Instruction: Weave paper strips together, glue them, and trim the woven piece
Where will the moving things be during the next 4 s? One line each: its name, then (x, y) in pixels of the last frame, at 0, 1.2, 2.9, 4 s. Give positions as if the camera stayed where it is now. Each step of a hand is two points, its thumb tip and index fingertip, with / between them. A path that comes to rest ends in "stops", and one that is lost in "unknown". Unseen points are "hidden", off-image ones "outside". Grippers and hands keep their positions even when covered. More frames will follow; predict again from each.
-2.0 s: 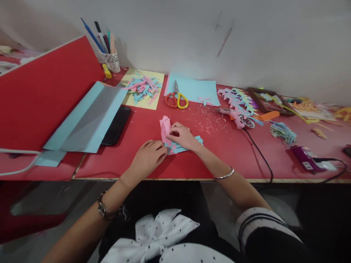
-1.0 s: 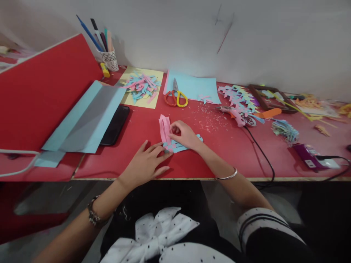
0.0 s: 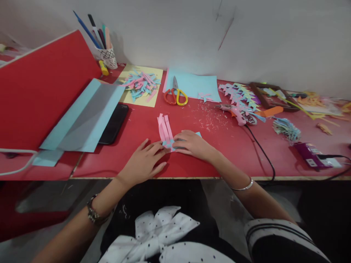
pink hot glue gun: (234, 111) (234, 111) (240, 108) (199, 139)
left hand: (166, 162)/(169, 151) (170, 151)/(171, 145) (164, 143)/(168, 148) (164, 143)/(168, 149)
right hand: (174, 151)/(172, 149) (178, 147)/(177, 147) (241, 115)/(241, 110) (204, 146)/(205, 139)

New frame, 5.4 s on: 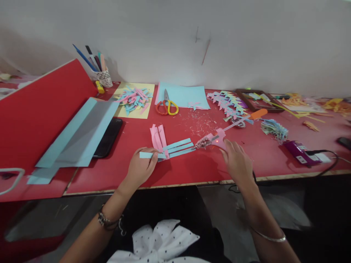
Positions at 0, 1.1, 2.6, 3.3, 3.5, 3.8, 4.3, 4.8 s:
pink hot glue gun: (215, 140) (209, 134) (215, 122) (208, 129) stops
left hand: (156, 152)/(160, 155) (156, 152)/(160, 155) (156, 152)/(160, 156) (162, 157)/(164, 159) stops
right hand: (222, 149)/(221, 142) (208, 146)/(214, 136) (215, 134)/(220, 126) (172, 139)/(170, 134) (186, 133)/(181, 133) (190, 150)/(185, 145) (171, 170)/(173, 155) (183, 163)/(185, 152)

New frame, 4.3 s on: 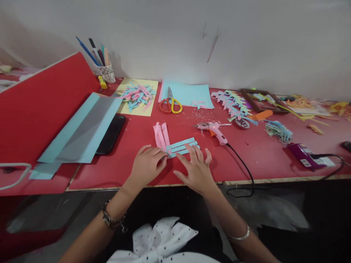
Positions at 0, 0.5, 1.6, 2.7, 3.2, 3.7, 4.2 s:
left hand: (164, 157)/(166, 158) (164, 157)/(166, 158) (163, 156)/(165, 160) (160, 155)/(161, 142) (158, 154)/(168, 141) (165, 155)/(167, 152) (165, 141)/(166, 149)
right hand: (174, 169)/(176, 154) (186, 162)/(188, 152) (189, 161)/(190, 152) (174, 145)/(170, 138) (179, 145)/(177, 144) (183, 141)/(185, 144) (200, 127)/(199, 126)

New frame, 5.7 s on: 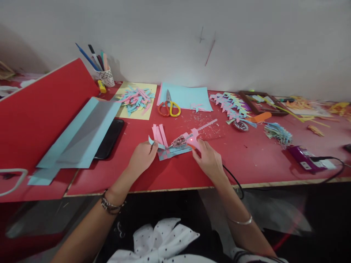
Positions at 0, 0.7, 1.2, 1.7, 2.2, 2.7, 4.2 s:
pink hot glue gun: (189, 140) (200, 138) (208, 137) (216, 136) (222, 133) (201, 124) (202, 125)
left hand: (156, 142)/(158, 151) (156, 142)/(159, 152) (156, 142)/(157, 153) (156, 142)/(159, 152) (156, 142)/(159, 153) (158, 144)/(158, 148) (164, 155)/(163, 153)
right hand: (195, 150)/(195, 141) (204, 148)/(205, 140) (213, 147)/(212, 140) (221, 146)/(220, 140) (223, 143)/(227, 136) (196, 125)/(199, 123) (176, 153)/(172, 147)

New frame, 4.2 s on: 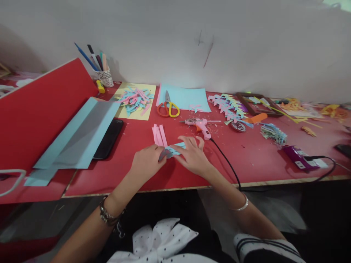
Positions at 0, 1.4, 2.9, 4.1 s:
pink and blue woven paper strips: (168, 150) (168, 150) (158, 145) (154, 151)
left hand: (163, 155)/(162, 153) (163, 156)/(163, 155) (146, 148)/(150, 143) (150, 147)/(154, 142)
right hand: (176, 153)/(171, 147) (190, 151)/(190, 143) (172, 155)/(168, 152) (166, 144)/(164, 145)

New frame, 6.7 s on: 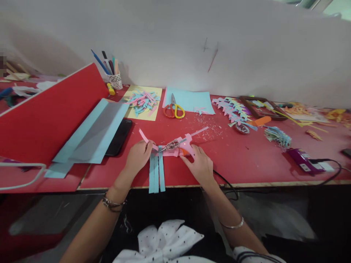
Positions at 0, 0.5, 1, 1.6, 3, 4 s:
pink hot glue gun: (183, 145) (221, 132) (183, 142) (180, 141) (203, 142) (221, 140)
right hand: (183, 155)/(189, 147) (213, 142)/(224, 136) (187, 153)/(191, 142) (186, 152)/(187, 142) (210, 153)/(210, 145) (219, 148)/(225, 144)

